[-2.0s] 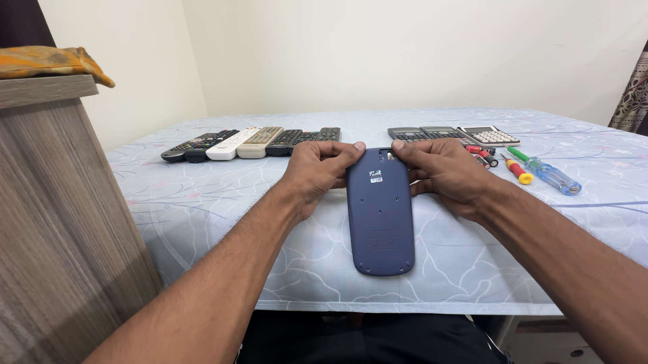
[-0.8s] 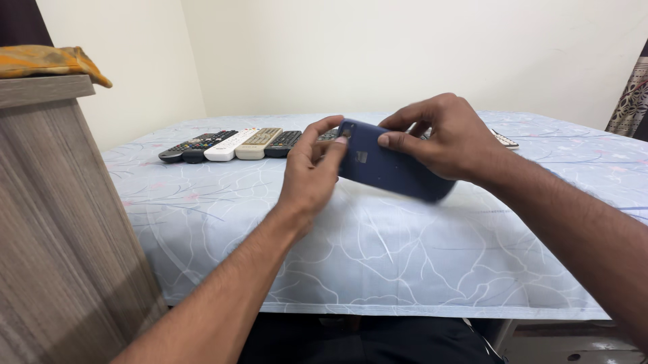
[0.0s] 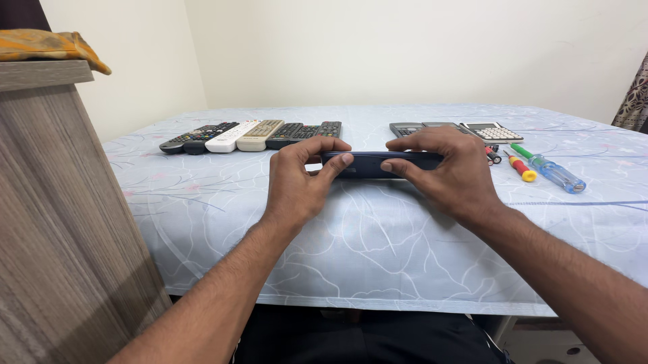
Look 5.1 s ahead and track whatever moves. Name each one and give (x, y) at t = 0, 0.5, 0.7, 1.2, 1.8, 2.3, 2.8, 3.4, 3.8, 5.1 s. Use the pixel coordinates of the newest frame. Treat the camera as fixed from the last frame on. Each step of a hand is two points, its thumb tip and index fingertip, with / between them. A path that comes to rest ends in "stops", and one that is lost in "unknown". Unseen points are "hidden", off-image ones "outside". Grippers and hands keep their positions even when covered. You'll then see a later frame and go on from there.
dark blue calculator: (381, 165) (374, 164) (374, 166) (372, 163) (377, 167) (380, 167) (383, 169) (374, 151) (381, 155) (365, 154)
left hand: (352, 158)/(349, 155) (367, 169)/(362, 154) (363, 166)/(360, 157) (355, 162)/(353, 150) (383, 172)/(379, 158) (380, 171)/(377, 159) (384, 178)/(383, 165) (374, 161)/(376, 148) (387, 162)/(385, 149) (354, 160)/(355, 147)
right hand: (387, 168)/(391, 149) (382, 168)/(389, 153) (379, 174)/(385, 157) (404, 172)/(408, 159) (399, 181)/(403, 166) (401, 180)/(410, 163) (408, 182)/(416, 165) (411, 162)/(411, 146) (394, 164)/(398, 145) (384, 174)/(388, 146)

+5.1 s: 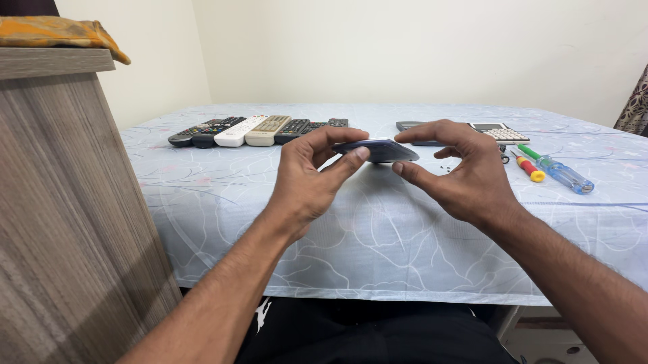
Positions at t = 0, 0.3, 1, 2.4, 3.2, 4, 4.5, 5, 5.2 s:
dark blue calculator: (377, 151) (371, 152) (367, 165) (369, 173) (365, 175) (379, 164) (358, 169) (360, 174) (360, 174)
left hand: (366, 156)/(367, 143) (359, 156)/(356, 138) (356, 167)/(354, 156) (376, 179)/(371, 168) (373, 170)/(369, 165) (365, 167)/(356, 131) (337, 194)/(316, 152) (337, 190)/(310, 163) (330, 192)/(310, 152)
right hand: (395, 171)/(400, 143) (390, 158)/(391, 143) (389, 174)/(396, 155) (387, 183)/(389, 171) (401, 175)/(404, 167) (420, 161)/(428, 145) (400, 163)/(408, 157) (403, 169)/(407, 168) (396, 167)/(405, 168)

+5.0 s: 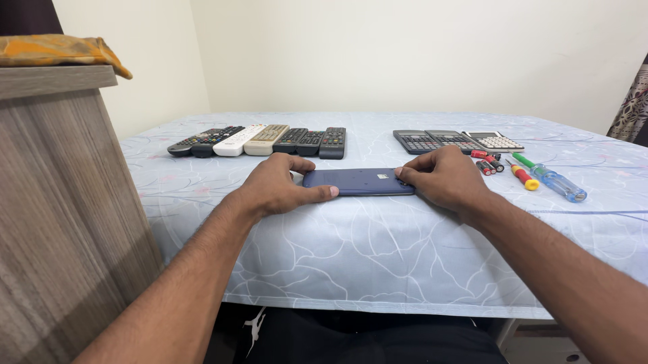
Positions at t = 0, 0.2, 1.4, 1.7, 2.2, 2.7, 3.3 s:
left hand: (335, 198)/(309, 170) (329, 199)/(309, 159) (326, 193)/(320, 178) (326, 193)/(320, 181) (325, 193)/(324, 182) (326, 181)/(321, 169) (427, 172)/(425, 168)
right hand: (400, 176)/(405, 175) (394, 175)/(403, 175) (385, 192)/(399, 182) (383, 192)/(397, 182) (380, 191)/(392, 180) (386, 177)/(399, 163) (454, 170)/(451, 164)

